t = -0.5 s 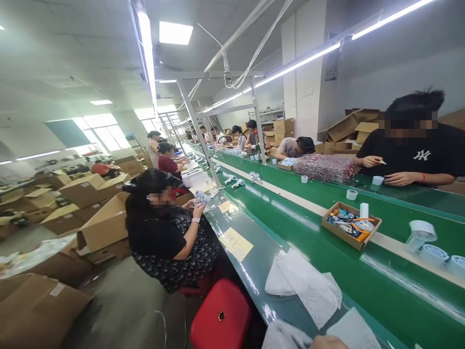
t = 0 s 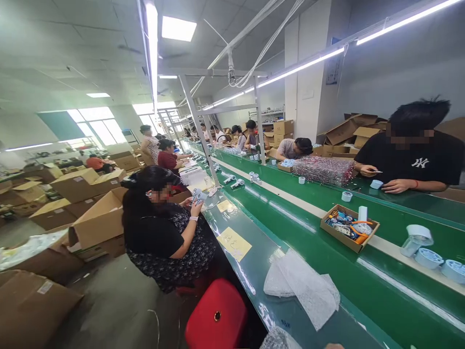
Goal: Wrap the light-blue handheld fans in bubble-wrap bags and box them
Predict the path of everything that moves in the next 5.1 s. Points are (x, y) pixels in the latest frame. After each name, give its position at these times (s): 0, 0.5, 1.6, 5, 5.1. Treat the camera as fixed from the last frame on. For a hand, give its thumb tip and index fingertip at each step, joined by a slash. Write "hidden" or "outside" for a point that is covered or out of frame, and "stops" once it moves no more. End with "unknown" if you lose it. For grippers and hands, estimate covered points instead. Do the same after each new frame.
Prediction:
bubble-wrap bag: (280, 340) (280, 340) (326, 283) hidden hidden

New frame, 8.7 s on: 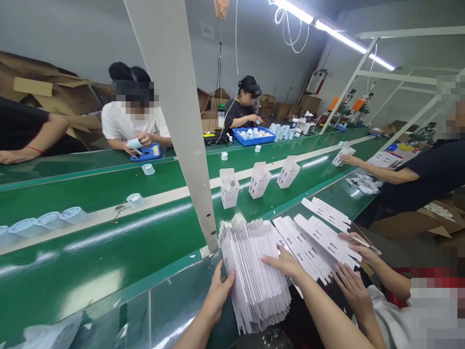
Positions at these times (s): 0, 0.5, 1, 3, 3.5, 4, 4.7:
stack of flat white boxes: (253, 271) (264, 287) (151, 313) (169, 174) stops
left hand: (234, 263)/(226, 256) (247, 320)/(239, 274) outside/(119, 302) unknown

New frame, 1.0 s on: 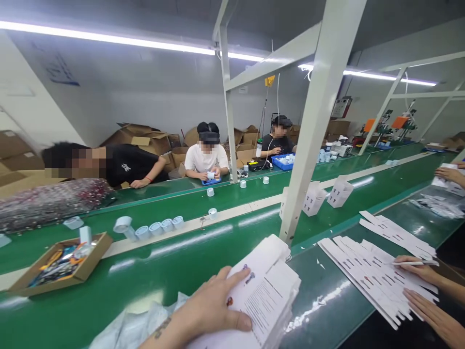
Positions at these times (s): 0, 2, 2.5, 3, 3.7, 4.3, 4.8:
stack of flat white boxes: (251, 296) (229, 192) (225, 196) stops
right hand: (268, 333)/(258, 305) (226, 189)/(233, 193) (228, 194)/(229, 198) outside/(188, 332) outside outside outside

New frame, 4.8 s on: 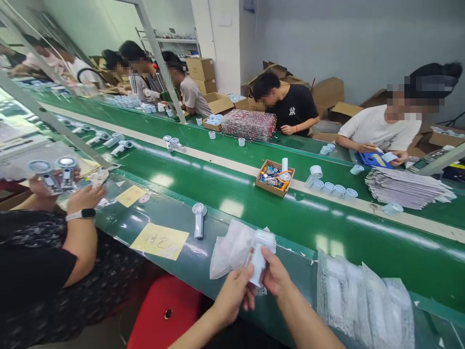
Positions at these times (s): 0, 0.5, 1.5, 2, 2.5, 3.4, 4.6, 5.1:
light-blue handheld fan: hidden hidden (310, 275) (322, 273) stops
light-blue handheld fan: (259, 260) (257, 258) (310, 274) (337, 326) (322, 305) (330, 328) outside (442, 336)
bubble-wrap bag: hidden hidden (310, 259) (322, 267) stops
bubble-wrap bag: hidden hidden hidden (270, 262) (258, 275) (282, 289) outside (442, 330)
right hand: (265, 247)/(259, 252) (250, 261)/(263, 249) (309, 279)/(311, 268) (336, 315)/(320, 299) (321, 295)/(317, 296) (334, 325)/(321, 307) outside (421, 316)/(433, 312)

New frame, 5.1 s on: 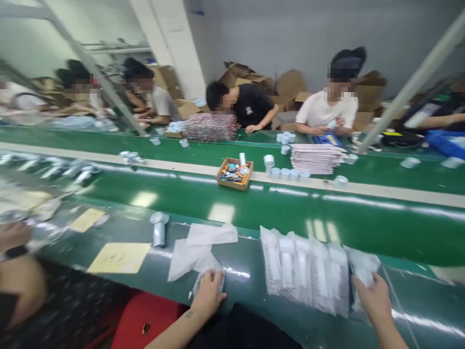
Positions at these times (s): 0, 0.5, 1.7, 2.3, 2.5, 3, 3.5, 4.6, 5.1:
light-blue handheld fan: (364, 279) (346, 275) stops
light-blue handheld fan: (159, 228) (159, 228) (274, 308) (262, 305) (268, 308) (277, 321) (274, 315) (274, 326) (306, 255)
bubble-wrap bag: (364, 274) (347, 271) stops
bubble-wrap bag: (207, 273) (235, 257) (229, 240) (246, 254) (248, 269) (260, 293) (256, 283) (275, 336) (306, 250)
stack of bubble-wrap bags: (198, 246) (198, 246) (198, 246) (198, 246) (198, 246) (198, 246) (198, 246) (198, 246) (209, 245)
left hand: (221, 296)/(222, 280) (221, 274)/(230, 274) (229, 259)/(235, 256) (243, 271)/(246, 276) (243, 267)/(241, 271) (247, 292)/(252, 299) (257, 272)/(258, 268) (259, 303)/(258, 310) (215, 244)/(218, 235)
right hand: (348, 267)/(363, 262) (294, 255)/(299, 246) (264, 290)/(268, 282) (262, 296)/(260, 268) (256, 300)/(255, 280) (267, 298)/(271, 289) (270, 284)/(267, 289) (304, 316)/(298, 330) (301, 255)/(319, 242)

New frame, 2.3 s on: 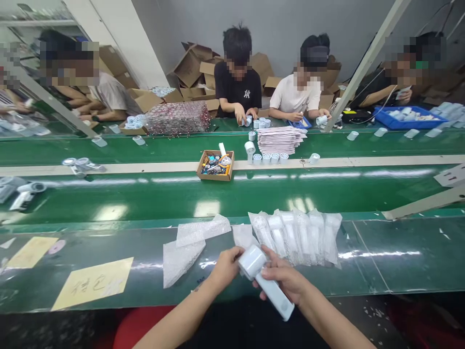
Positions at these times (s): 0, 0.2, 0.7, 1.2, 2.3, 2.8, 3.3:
light-blue handheld fan: (265, 281) (270, 282) (281, 290) (277, 286) (283, 293) (297, 228) (288, 233)
bubble-wrap bag: (243, 239) (248, 252) (264, 270) (258, 263) (286, 300) (296, 224) (287, 228)
stack of bubble-wrap bags: (189, 245) (189, 245) (189, 245) (189, 245) (189, 245) (202, 242) (215, 260)
left hand: (243, 257)/(246, 260) (242, 253)/(241, 257) (250, 273)/(256, 279) (256, 254)/(256, 250) (265, 278)/(265, 284) (209, 239)/(210, 230) (204, 256)/(215, 255)
right hand: (265, 272)/(258, 250) (260, 278)/(256, 261) (270, 273)/(271, 265) (270, 261)/(268, 266) (305, 277)/(301, 291) (292, 230)/(306, 215) (211, 248)/(216, 238)

